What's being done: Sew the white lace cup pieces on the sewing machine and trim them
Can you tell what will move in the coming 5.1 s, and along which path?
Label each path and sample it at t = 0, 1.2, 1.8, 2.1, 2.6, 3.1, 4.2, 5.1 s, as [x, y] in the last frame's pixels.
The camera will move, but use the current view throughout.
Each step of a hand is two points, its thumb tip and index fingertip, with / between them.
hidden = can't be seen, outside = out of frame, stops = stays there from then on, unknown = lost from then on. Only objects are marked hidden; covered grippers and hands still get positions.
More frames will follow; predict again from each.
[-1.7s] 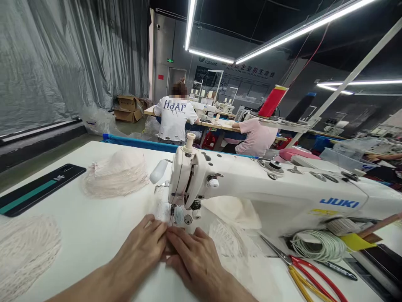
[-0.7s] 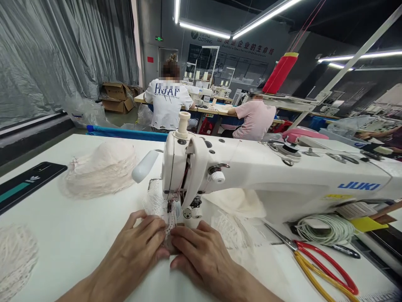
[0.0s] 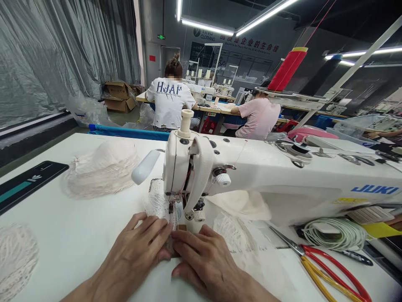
white lace cup piece: [162, 210] [162, 209] [141, 286] outside hidden hidden [122, 251] [115, 230]
left hand: [172, 241]/[175, 232] [172, 235]/[175, 224] [132, 282]/[153, 261] outside unknown
right hand: [171, 274]/[172, 251] [172, 252]/[174, 234] [162, 301]/[165, 258] unknown

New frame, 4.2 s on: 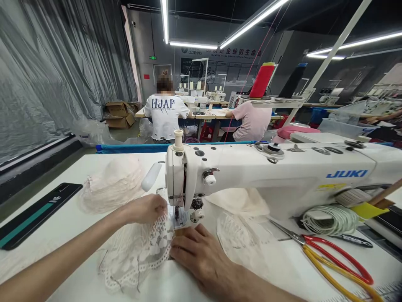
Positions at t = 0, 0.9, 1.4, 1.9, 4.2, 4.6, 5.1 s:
white lace cup piece: [138, 250] [128, 242] [132, 234] [142, 217] hidden [258, 268] [258, 268]
white lace cup piece: [242, 242] [242, 242] [242, 242] [242, 242] [295, 272] [253, 270] outside
left hand: [161, 210]/[160, 216] [169, 228]/[177, 229] [169, 225]/[176, 229] unknown
right hand: [179, 254]/[169, 254] [187, 246]/[179, 249] [186, 245]/[178, 245] [185, 239]/[176, 234] [324, 262]/[318, 272] outside outside/[177, 262]

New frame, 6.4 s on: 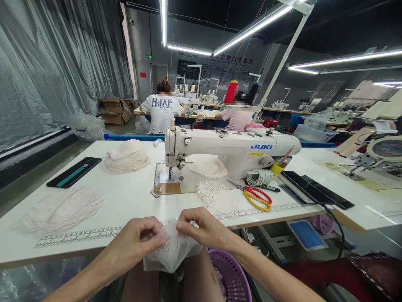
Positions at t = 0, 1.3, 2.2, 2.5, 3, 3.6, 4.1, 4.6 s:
white lace cup piece: [171, 247] [165, 232] [175, 195] [173, 194] [174, 194] [174, 194] [169, 194] [170, 190]
left hand: [167, 238]/[161, 244] [166, 212]/[165, 217] [169, 185]/[174, 188] [168, 182]/[175, 183] [168, 183]/[168, 184] [170, 181]/[165, 185] [165, 179]/[168, 181] unknown
right hand: [177, 225]/[182, 236] [173, 215]/[177, 217] [179, 181]/[179, 180] [174, 187]/[177, 188] [177, 182]/[177, 180] [180, 179]/[181, 182] [172, 192]/[175, 189] [175, 184]/[176, 182]

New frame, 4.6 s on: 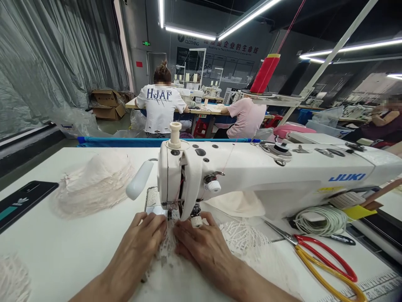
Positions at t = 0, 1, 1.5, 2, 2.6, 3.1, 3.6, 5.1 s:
white lace cup piece: [166, 260] [170, 235] [171, 233] [166, 230] [166, 229] [160, 213] [160, 212] [127, 292]
right hand: [174, 243]/[177, 237] [170, 300]/[181, 256] [181, 251]/[183, 254] [183, 258]/[183, 262] [181, 262]/[179, 262] [170, 278]/[175, 230] [171, 283]/[173, 234] [176, 278]/[170, 284]

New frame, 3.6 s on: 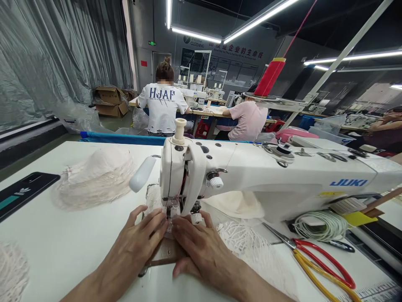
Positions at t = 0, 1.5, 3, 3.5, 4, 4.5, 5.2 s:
white lace cup piece: [160, 208] [124, 284] outside outside [125, 299] [124, 299] [125, 293]
left hand: [163, 232]/[172, 223] outside [162, 258]/[163, 263] [155, 253]/[155, 254] [158, 232]/[153, 241] [159, 232]/[154, 240] [155, 224]/[154, 228]
right hand: [168, 278]/[172, 231] [174, 272]/[167, 279] [177, 282]/[172, 290] [179, 279]/[174, 285] [179, 268]/[178, 277] [179, 269]/[176, 276] [173, 284]/[176, 274]

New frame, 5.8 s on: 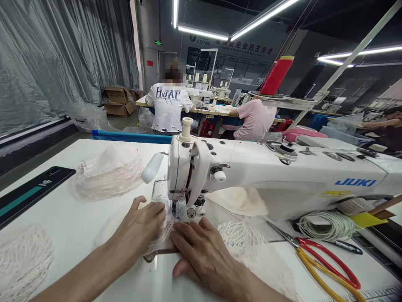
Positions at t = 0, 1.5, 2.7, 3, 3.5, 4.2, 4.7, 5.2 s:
white lace cup piece: [129, 235] [143, 206] [122, 238] outside hidden hidden hidden hidden
left hand: [156, 219]/[164, 224] [171, 229]/[178, 232] [112, 267]/[114, 280] outside unknown
right hand: [167, 280]/[172, 240] [167, 269]/[174, 237] outside/[138, 274] outside unknown

